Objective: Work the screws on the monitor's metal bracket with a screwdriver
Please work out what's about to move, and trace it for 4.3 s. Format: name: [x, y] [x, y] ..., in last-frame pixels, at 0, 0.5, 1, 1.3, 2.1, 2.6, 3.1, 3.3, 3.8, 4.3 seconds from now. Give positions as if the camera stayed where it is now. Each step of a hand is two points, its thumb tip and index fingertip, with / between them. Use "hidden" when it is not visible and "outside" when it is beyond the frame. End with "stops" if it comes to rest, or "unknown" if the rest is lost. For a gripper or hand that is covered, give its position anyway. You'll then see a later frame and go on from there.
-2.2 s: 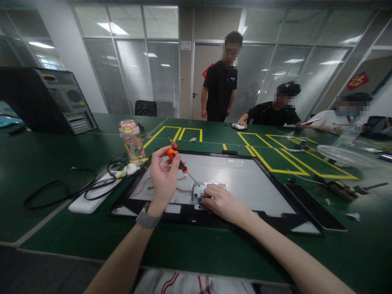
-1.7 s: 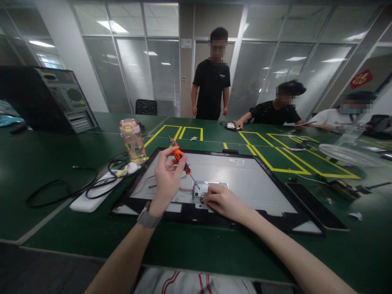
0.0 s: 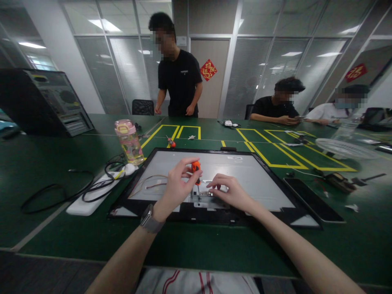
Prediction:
left hand: [189, 177]/[187, 166] [182, 170]/[187, 166] [180, 167]/[185, 164] [181, 167]/[185, 162] [181, 166]/[185, 161] [179, 167]/[186, 162] [176, 167]/[182, 163] [181, 167]/[185, 167] [179, 165]/[185, 162] [178, 166]/[184, 161]
right hand: [201, 195]/[197, 195] [216, 209]/[211, 188] [214, 206]/[210, 186] [216, 208]/[212, 190] [215, 208]/[208, 185] stops

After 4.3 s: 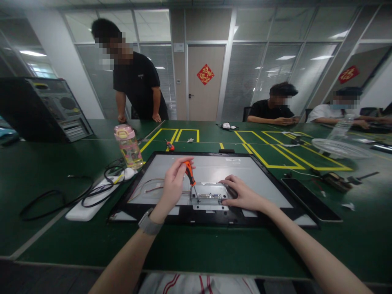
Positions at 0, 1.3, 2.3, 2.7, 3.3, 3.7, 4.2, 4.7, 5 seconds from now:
left hand: [176, 169]/[182, 164] [182, 173]/[187, 168] [179, 172]/[186, 167] [181, 172]/[186, 166] [184, 175]/[186, 168] [182, 174]/[188, 167] [185, 175]/[189, 171] [178, 171]/[186, 168] [181, 173]/[188, 171]

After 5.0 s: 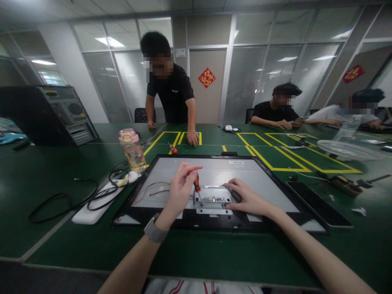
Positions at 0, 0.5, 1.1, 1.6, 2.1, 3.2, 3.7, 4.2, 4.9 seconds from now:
left hand: [185, 177]/[192, 174] [182, 175]/[189, 170] [188, 178]/[191, 175] [180, 174]/[188, 169] [182, 174]/[188, 170] [187, 178]/[186, 176] [182, 174]/[187, 173] [186, 177]/[190, 174] [180, 174]/[186, 167]

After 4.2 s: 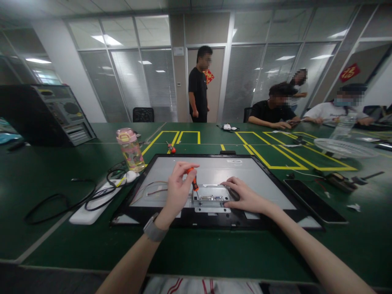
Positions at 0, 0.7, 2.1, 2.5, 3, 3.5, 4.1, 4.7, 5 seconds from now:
left hand: [184, 176]/[188, 173] [178, 173]/[184, 166] [182, 176]/[184, 173] [182, 175]/[185, 173] [178, 173]/[185, 172] [177, 173]/[183, 167] [180, 174]/[184, 174] [182, 174]/[186, 170] [178, 172]/[185, 166]

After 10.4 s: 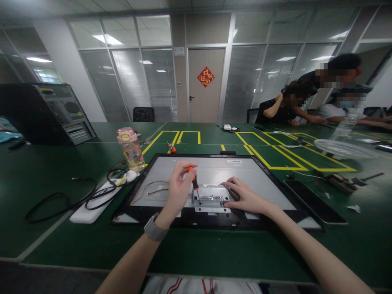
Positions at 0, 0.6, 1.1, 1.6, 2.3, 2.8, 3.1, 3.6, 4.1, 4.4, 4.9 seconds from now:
left hand: [183, 174]/[186, 173] [180, 173]/[185, 168] [177, 173]/[186, 168] [178, 173]/[185, 166] [178, 171]/[183, 170] [183, 174]/[185, 172] [178, 172]/[185, 167] [177, 172]/[184, 166] [182, 174]/[186, 169] [180, 173]/[186, 170] [174, 171]/[181, 168]

